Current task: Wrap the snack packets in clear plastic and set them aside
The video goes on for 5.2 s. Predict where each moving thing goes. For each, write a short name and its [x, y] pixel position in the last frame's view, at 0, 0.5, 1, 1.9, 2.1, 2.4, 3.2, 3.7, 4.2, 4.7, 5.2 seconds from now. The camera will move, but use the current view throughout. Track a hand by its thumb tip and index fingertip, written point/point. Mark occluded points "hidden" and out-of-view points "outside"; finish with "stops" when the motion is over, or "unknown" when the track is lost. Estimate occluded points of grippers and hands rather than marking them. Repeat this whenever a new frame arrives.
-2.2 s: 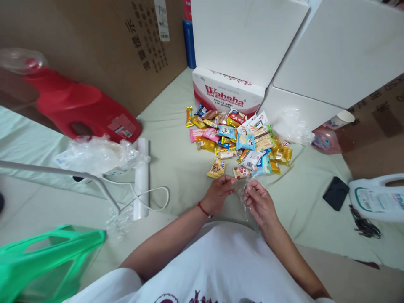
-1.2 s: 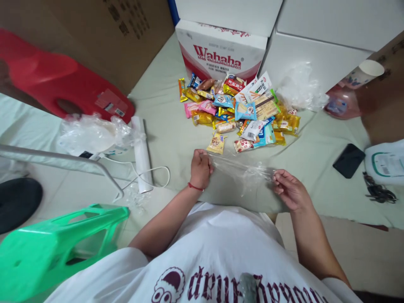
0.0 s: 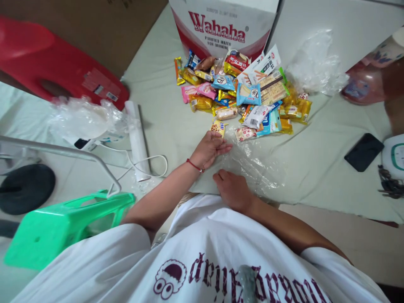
clear plastic wrap sheet: [251, 166] [243, 168] [238, 168] [239, 169] [246, 163] [251, 165] [243, 162] [248, 165] [244, 165] [232, 172] [228, 174]
large white snack packets: [262, 66] [262, 66] [262, 66] [262, 66] [262, 66] [262, 66] [320, 77] [307, 149] [270, 155] [226, 159] [231, 159]
left hand: [226, 141]/[220, 137] [235, 163]/[229, 162] [201, 147]/[206, 148] [226, 163]/[233, 151] [232, 150]/[236, 137] [233, 146]/[236, 132] [232, 145]/[235, 133] [232, 146]/[237, 132] [229, 141]/[236, 132] [225, 142]/[232, 138] [224, 141]/[232, 137]
right hand: [218, 183]/[216, 182] [211, 195]/[203, 193] [267, 193]/[262, 182] [251, 173]/[251, 158] [263, 162]/[263, 149] [286, 113]/[283, 114] [310, 78]/[316, 79] [304, 158]/[307, 146] [282, 164]/[276, 154] [234, 163]/[232, 149] [236, 170]/[235, 156]

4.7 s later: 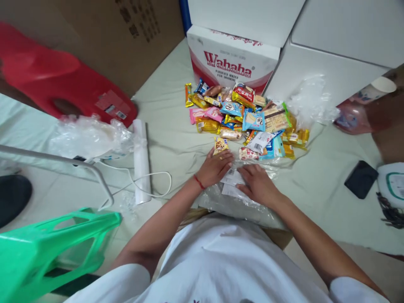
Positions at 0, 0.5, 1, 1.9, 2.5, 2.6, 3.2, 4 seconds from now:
clear plastic wrap sheet: [239, 195] [235, 198] [235, 193] [242, 187] [239, 174] [240, 175] [238, 175] [243, 178]
large white snack packets: [235, 183] [240, 183] [250, 184] [246, 179] [246, 179] [246, 179] [237, 174] [240, 176]
left hand: [232, 164]/[238, 159] [232, 163]/[239, 159] [229, 159]/[238, 154] [212, 199]/[216, 198] [203, 161]/[206, 158] [213, 175]/[222, 169] [229, 184]/[241, 178] [233, 176]/[229, 182]
right hand: [241, 187]/[239, 172] [243, 195]/[242, 179] [255, 195]/[252, 179] [270, 207]/[266, 209] [265, 161]/[262, 158] [251, 157]/[249, 149] [247, 181]/[237, 178] [243, 195]/[233, 190]

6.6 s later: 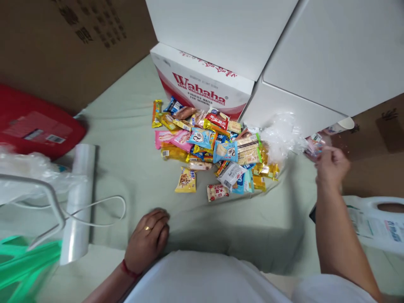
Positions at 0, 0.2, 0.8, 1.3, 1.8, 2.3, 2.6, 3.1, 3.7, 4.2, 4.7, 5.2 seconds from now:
clear plastic wrap sheet: hidden [282, 157] [204, 219] [201, 213] [205, 219] [199, 226] [202, 228] [207, 242] [206, 243] [212, 236] [224, 227] [237, 237]
left hand: [165, 223]/[171, 220] [164, 226]/[170, 222] [197, 217]/[195, 211] [187, 210]/[185, 211] [181, 199]/[180, 207] [189, 211]/[189, 217] [170, 207]/[171, 214] [180, 206]/[181, 211] [181, 216]/[183, 212] [168, 202]/[163, 188] [193, 249]/[197, 246] [216, 287]/[224, 285]
right hand: [320, 148]/[316, 146] [284, 164]/[289, 164] [211, 229]/[214, 228] [218, 228]/[225, 212] [235, 223]/[238, 219] [207, 233]/[207, 213] [239, 232]/[239, 228] [231, 239]/[230, 233] [217, 232]/[221, 229] [240, 216]/[245, 216] [246, 203]/[247, 205] [238, 200]/[239, 202]

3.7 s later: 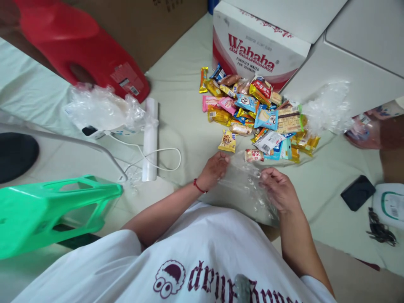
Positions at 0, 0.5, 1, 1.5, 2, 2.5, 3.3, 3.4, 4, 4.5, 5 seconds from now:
clear plastic wrap sheet: [249, 183] [250, 184] [259, 181] [273, 188] [259, 194] [249, 190] [249, 184] [252, 182] [249, 188] stops
small white snack packet: [269, 141] [269, 141] [269, 141] [269, 141] [269, 141] [269, 141] [269, 141] [269, 141] [262, 146] [237, 177] [244, 177]
left hand: [232, 158]/[227, 161] [214, 152]/[211, 140] [233, 191]/[234, 191] [257, 216]/[262, 218] [230, 185]/[226, 185] [223, 173]/[217, 174] [224, 163]/[231, 162] [228, 168]/[235, 166] [237, 177]/[242, 165] [229, 167]/[235, 156] [230, 168]/[236, 156]
right hand: [262, 174]/[261, 177] [277, 172]/[279, 176] [281, 166]/[280, 169] [274, 161]/[273, 165] [280, 164]/[276, 165] [257, 207]/[249, 205] [214, 193]/[212, 191] [229, 186]/[226, 183] [269, 152]/[257, 140] [236, 188]/[236, 168] [255, 154]/[253, 145]

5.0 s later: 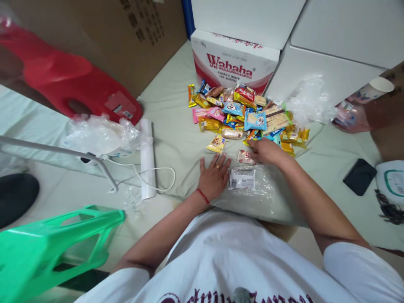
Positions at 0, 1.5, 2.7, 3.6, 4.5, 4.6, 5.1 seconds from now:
clear plastic wrap sheet: [249, 192] [241, 184] [234, 172] [243, 172] [235, 178] [235, 178] [262, 180]
red and white snack packet: [246, 157] [242, 181] [242, 179] [247, 178] [237, 177] [236, 178] [259, 180]
left hand: [227, 171]/[232, 160] [214, 212]/[220, 203] [193, 158]/[187, 151] [244, 185]/[245, 181] [223, 176]/[217, 178] [228, 177]/[223, 180] [247, 178]/[247, 170]
right hand: [250, 154]/[247, 147] [258, 215]/[252, 210] [247, 174]/[241, 175] [253, 158]/[250, 161] [240, 190]/[232, 187] [241, 191]/[231, 188] [268, 180]/[264, 174]

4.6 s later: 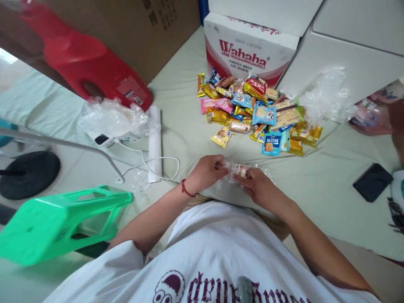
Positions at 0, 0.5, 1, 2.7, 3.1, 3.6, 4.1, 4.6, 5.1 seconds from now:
clear plastic wrap sheet: [239, 171] [266, 175] [264, 169] [390, 90] [394, 106] stops
red and white snack packet: [240, 171] [263, 175] [262, 168] [389, 91] [394, 106] stops
clear plastic wrap sheet: hidden hidden hidden hidden [320, 98] [243, 155] [232, 151] [239, 151] [243, 150]
left hand: [232, 169]/[226, 172] [251, 173]/[252, 165] [260, 178]/[261, 169] [211, 169]/[214, 167] [209, 164]/[211, 165] [238, 148]/[233, 152] [226, 146]/[222, 149] [230, 148]/[226, 151] [243, 150]/[237, 138]
right hand: [244, 185]/[235, 181] [272, 176]/[269, 170] [269, 177]/[262, 178] [373, 97]/[367, 96] [327, 86]/[325, 88] [269, 151]/[271, 156] [255, 154]/[256, 154] [247, 149]/[249, 153] [256, 157]/[255, 158]

